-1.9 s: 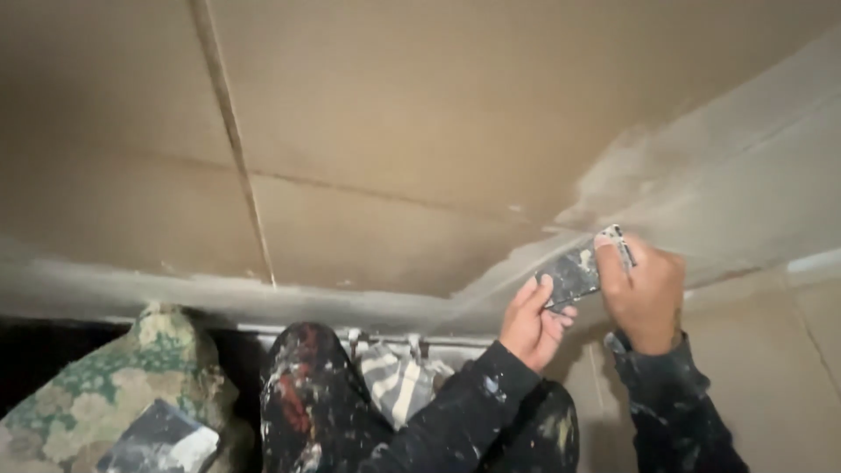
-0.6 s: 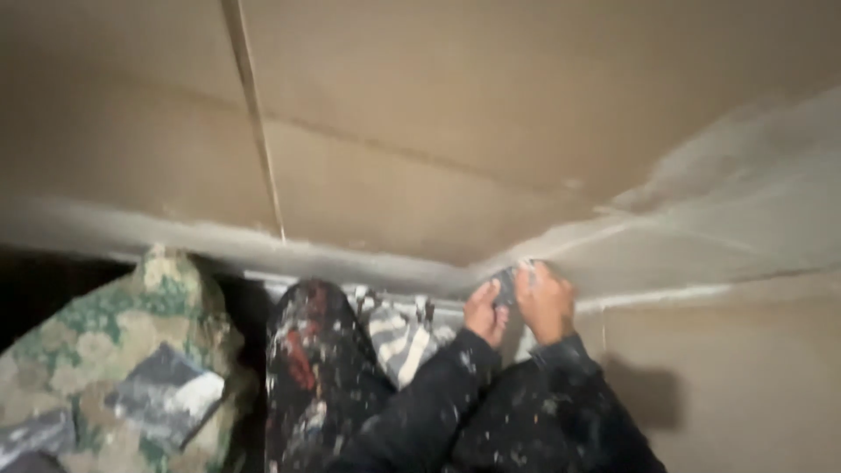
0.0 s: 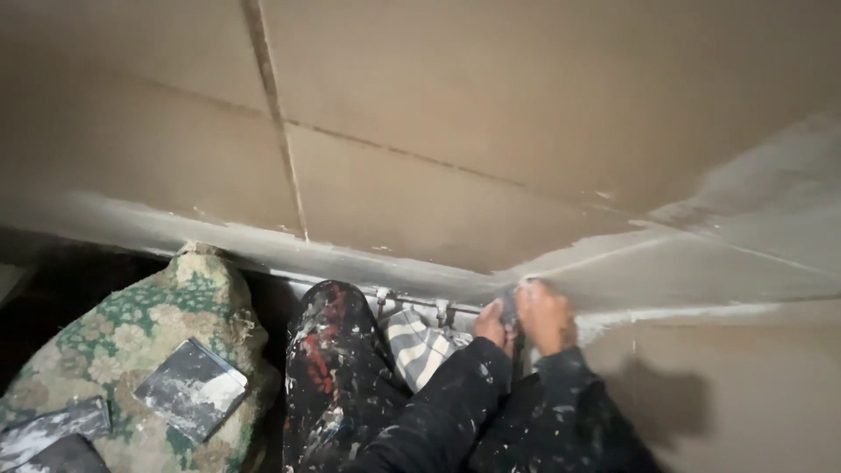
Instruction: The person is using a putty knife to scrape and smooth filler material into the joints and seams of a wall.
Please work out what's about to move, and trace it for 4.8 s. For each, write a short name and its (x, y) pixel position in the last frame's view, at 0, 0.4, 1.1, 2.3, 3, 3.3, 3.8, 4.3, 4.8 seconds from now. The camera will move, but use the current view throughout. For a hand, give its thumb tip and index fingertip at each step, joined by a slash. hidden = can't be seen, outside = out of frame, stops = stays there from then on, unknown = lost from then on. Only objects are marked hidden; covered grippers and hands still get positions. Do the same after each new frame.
folded dark sandpaper sheet: (511, 305) (498, 291) (491, 311) (497, 322) (537, 353) (516, 329) (494, 307) (503, 291) (502, 303)
left hand: (499, 297)/(509, 301) (481, 289)/(491, 290) (481, 369)/(484, 358) (445, 376)/(444, 364) (503, 296)/(537, 270) (481, 308)/(474, 315) (503, 312)/(505, 293) (511, 299)/(510, 288) (512, 301)/(514, 288)
right hand: (523, 284)/(533, 290) (504, 283)/(509, 287) (500, 291)/(507, 292) (505, 306)/(511, 310) (537, 345)/(540, 350) (521, 325)/(525, 328) (497, 304)/(499, 299) (504, 293)/(505, 290) (505, 295)/(505, 291)

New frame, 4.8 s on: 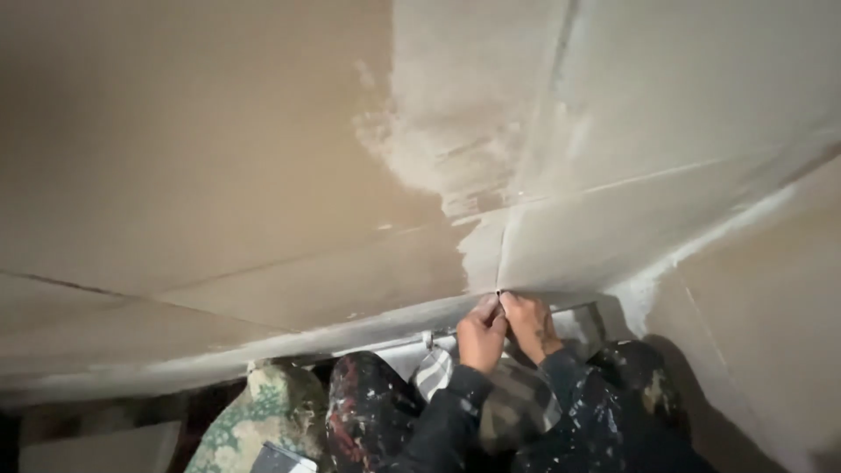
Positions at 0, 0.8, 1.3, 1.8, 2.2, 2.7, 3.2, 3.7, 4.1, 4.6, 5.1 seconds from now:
folded dark sandpaper sheet: (498, 304) (493, 290) (499, 293) (497, 307) (498, 297) (496, 291) (497, 262) (512, 235) (499, 265) (509, 243) (517, 321)
left hand: (501, 300)/(499, 285) (498, 300)/(499, 286) (501, 299)/(498, 281) (503, 311)/(499, 295) (499, 304)/(496, 287) (497, 298)/(494, 281) (499, 276)/(498, 254) (510, 247)/(503, 213) (502, 279)/(496, 251) (503, 262)/(499, 235) (471, 302)/(469, 272)
right hand: (504, 292)/(503, 288) (505, 296)/(505, 293) (506, 290)/(504, 284) (503, 302)/(506, 300) (503, 296)/(505, 295) (501, 287)/(503, 287) (497, 265)/(504, 263) (501, 236)/(513, 234) (495, 264)/(504, 262) (497, 246)/(509, 247) (518, 292)/(532, 292)

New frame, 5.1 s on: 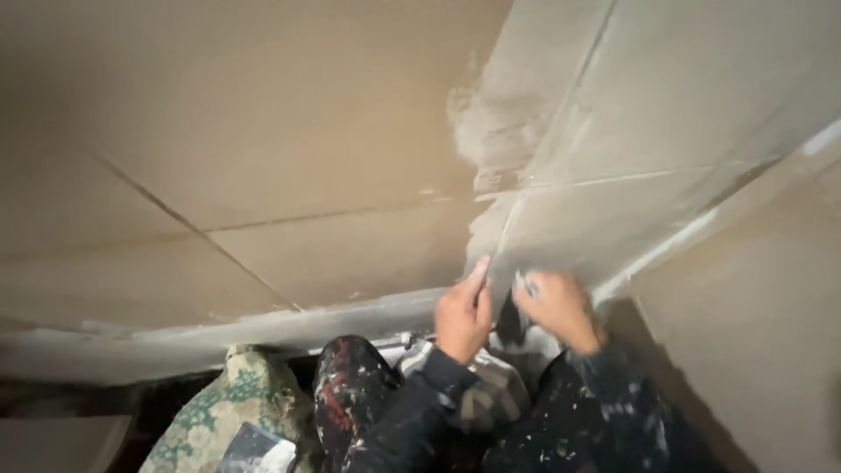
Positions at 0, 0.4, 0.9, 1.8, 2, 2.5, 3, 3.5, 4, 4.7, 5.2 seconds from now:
folded dark sandpaper sheet: (515, 309) (520, 387) (517, 379) (505, 258) (498, 265) (506, 261) (506, 235) (502, 270) (518, 221) (511, 243) (514, 268)
left hand: (488, 278)/(489, 252) (483, 284)/(502, 248) (498, 299)/(498, 285) (496, 267)/(504, 269) (493, 272)/(502, 274) (498, 272)/(503, 280) (498, 248)/(505, 252) (497, 277)/(504, 285) (509, 236)/(516, 244) (506, 253)/(513, 258) (504, 273)/(509, 281)
right hand: (518, 284)/(528, 285) (522, 364)/(521, 372) (523, 356)/(526, 354) (501, 236)/(513, 246) (496, 243)/(509, 252) (502, 240)/(516, 249) (503, 206)/(518, 218) (498, 243)/(509, 248) (513, 192)/(526, 204) (505, 213)/(519, 223) (506, 242)/(516, 247)

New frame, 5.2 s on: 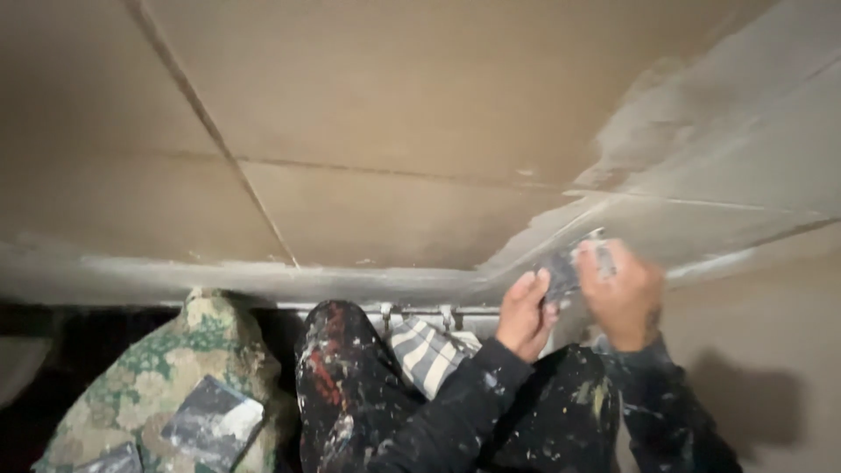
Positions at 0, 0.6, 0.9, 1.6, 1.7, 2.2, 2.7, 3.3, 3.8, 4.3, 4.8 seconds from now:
folded dark sandpaper sheet: (565, 271) (533, 275) (530, 290) (520, 279) (517, 286) (520, 292) (497, 291) (501, 280) (502, 288) (500, 278) (511, 284)
left hand: (542, 271)/(546, 281) (517, 276)/(523, 286) (513, 288)/(520, 297) (506, 283)/(514, 291) (504, 285)/(513, 292) (505, 295)/(517, 290) (482, 295)/(483, 290) (494, 384)/(495, 385) (499, 436)/(478, 452) (498, 429)/(482, 439) (496, 424)/(481, 432)
right hand: (576, 245)/(585, 252) (542, 252)/(552, 265) (538, 267)/(547, 275) (528, 263)/(538, 276) (526, 264)/(535, 275) (526, 269)/(533, 276) (495, 280)/(503, 288) (502, 275)/(509, 283) (507, 282)/(514, 288) (504, 274)/(513, 279) (511, 271)/(522, 277)

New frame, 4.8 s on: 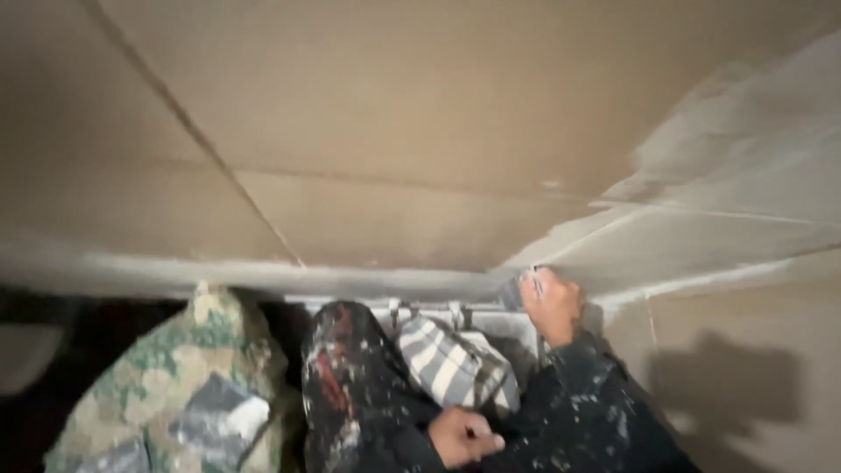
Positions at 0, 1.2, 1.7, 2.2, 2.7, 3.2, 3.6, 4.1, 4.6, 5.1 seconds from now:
folded dark sandpaper sheet: (518, 289) (522, 277) (516, 335) (548, 399) (531, 393) (527, 389) (586, 302) (587, 250) (562, 267) (597, 245)
left hand: (499, 436)/(483, 443) (501, 436)/(487, 444) (497, 425)/(481, 430) (554, 437)/(545, 372) (516, 404)/(523, 361) (518, 396)/(511, 350) (567, 303)/(562, 281) (570, 235)/(564, 229) (561, 234)/(545, 235) (590, 226)/(567, 239)
right hand: (518, 276)/(529, 282) (531, 270)/(542, 273) (522, 319)/(533, 320) (571, 388)/(547, 373) (555, 376)/(550, 383) (555, 376)/(557, 373) (621, 291)/(623, 306) (616, 218)/(623, 247) (610, 222)/(617, 245) (641, 209)/(651, 232)

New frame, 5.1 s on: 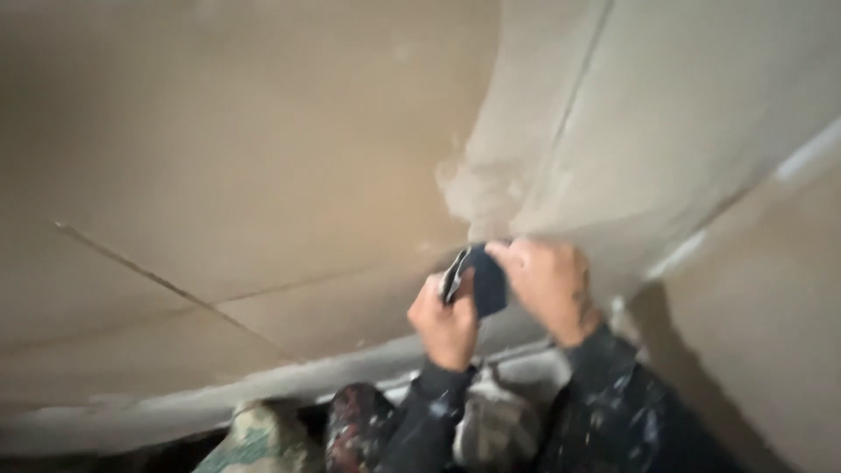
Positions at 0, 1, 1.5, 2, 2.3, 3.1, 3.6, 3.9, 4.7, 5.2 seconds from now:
folded dark sandpaper sheet: (478, 279) (497, 276) (454, 288) (496, 374) (499, 399) (517, 302) (519, 297) (515, 298) (518, 292) (523, 284)
left hand: (468, 266)/(458, 280) (475, 276)/(471, 280) (448, 283)/(446, 290) (491, 367)/(476, 345) (490, 391)/(471, 360) (502, 256)/(485, 280) (511, 253)/(497, 270) (502, 248)/(487, 270) (514, 251)/(501, 269) (525, 243)/(508, 258)
right hand: (494, 244)/(514, 257) (507, 254)/(496, 245) (475, 256)/(478, 256) (512, 367)/(518, 371) (513, 393)/(526, 400) (530, 375)/(524, 373) (520, 397)/(517, 398) (508, 405)/(508, 403) (509, 410)/(509, 407) (499, 405)/(495, 401)

